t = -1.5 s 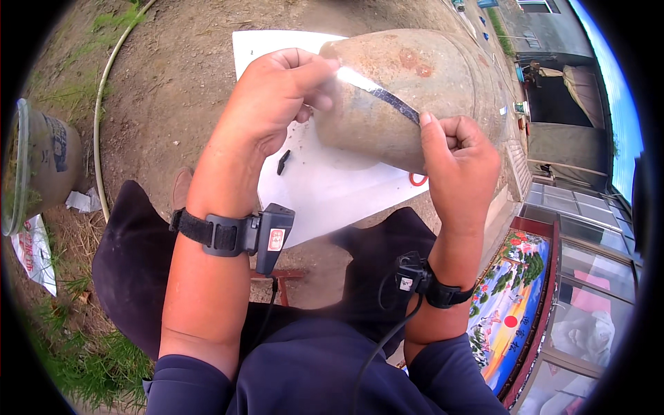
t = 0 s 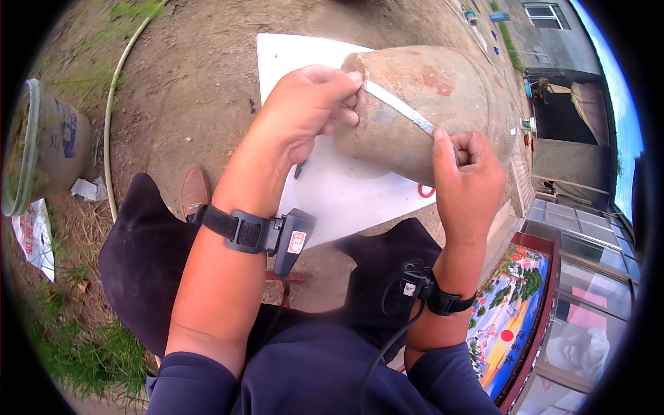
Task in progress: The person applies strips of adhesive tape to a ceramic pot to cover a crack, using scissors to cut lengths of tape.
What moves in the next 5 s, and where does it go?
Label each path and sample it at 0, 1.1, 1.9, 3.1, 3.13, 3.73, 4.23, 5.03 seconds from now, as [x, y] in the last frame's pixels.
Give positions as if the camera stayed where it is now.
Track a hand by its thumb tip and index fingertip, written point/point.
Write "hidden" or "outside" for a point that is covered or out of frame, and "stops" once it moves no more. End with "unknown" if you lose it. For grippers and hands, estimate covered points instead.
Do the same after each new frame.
left hand: [359, 74]/[352, 85] [343, 73]/[345, 78] [364, 113]/[371, 90] [375, 125]/[399, 104] [374, 124]/[397, 103] [374, 116]/[395, 99] stops

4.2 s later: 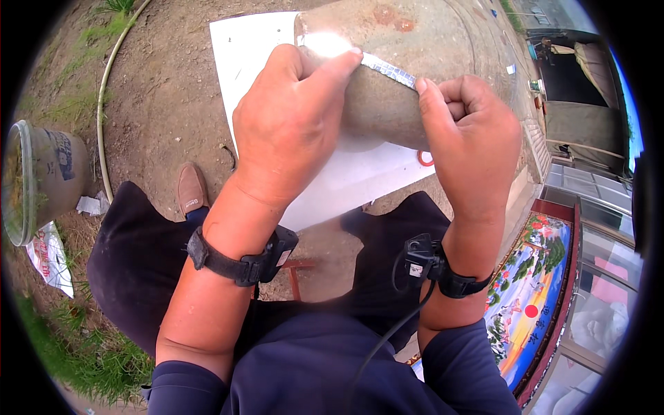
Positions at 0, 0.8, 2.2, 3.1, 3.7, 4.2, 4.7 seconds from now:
strip of silver foil tape: [365, 59] [364, 61] [364, 63] [370, 67] [375, 69] [371, 71] [369, 68]
right hand: [421, 87]/[436, 103] [422, 96]/[437, 108] [434, 95]/[443, 99] [448, 99]/[462, 100] [501, 78]/[522, 57] [505, 83]/[508, 51] [500, 80]/[508, 52]

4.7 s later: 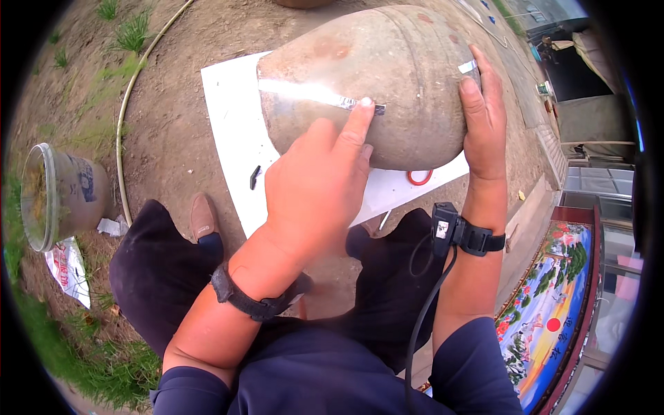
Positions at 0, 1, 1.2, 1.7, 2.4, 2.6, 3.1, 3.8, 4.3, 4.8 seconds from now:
left hand: [353, 153]/[368, 99] [362, 105]/[261, 52] [369, 107]/[262, 46] [366, 106]/[263, 43] [360, 110]/[264, 51] [351, 108]/[260, 52] [336, 105]/[254, 54] [303, 87]/[252, 57] [311, 89]/[254, 57] [322, 93]/[252, 57]
right hand: [463, 80]/[474, 48] [467, 80]/[475, 50] [470, 79]/[476, 49] [459, 77]/[471, 48] [448, 80]/[465, 51] [451, 82]/[469, 53] [457, 85]/[471, 55] [462, 86]/[473, 55] unknown

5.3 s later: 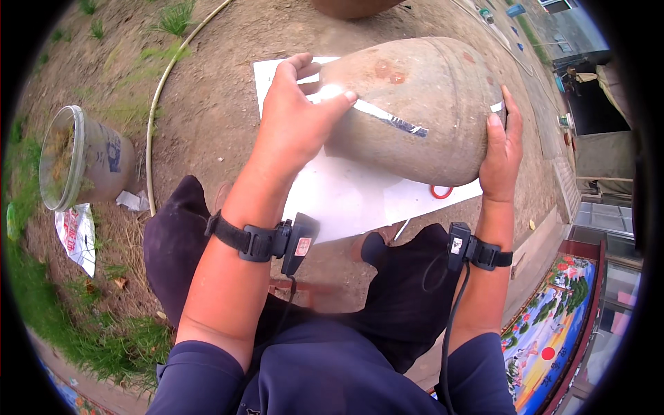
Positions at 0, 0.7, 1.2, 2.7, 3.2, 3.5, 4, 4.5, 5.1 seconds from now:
left hand: [354, 93]/[304, 57] [329, 82]/[311, 60] [325, 87]/[314, 67] [348, 109]/[335, 98] [346, 110]/[335, 95] [345, 110]/[337, 93] [346, 109]/[336, 92] [345, 106]/[335, 93] [330, 83]/[332, 94]

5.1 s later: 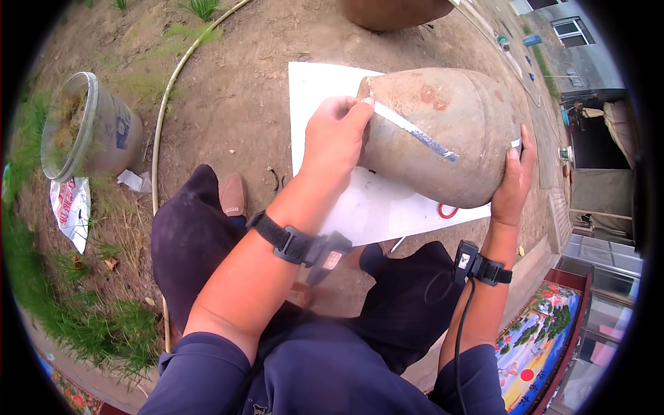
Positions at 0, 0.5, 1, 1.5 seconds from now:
strip of silver foil tape: [413, 129] [407, 129] [397, 125] [391, 118]
left hand: [366, 96]/[364, 105] [367, 97]/[361, 104] [384, 105]/[348, 86] [384, 103]/[343, 72]

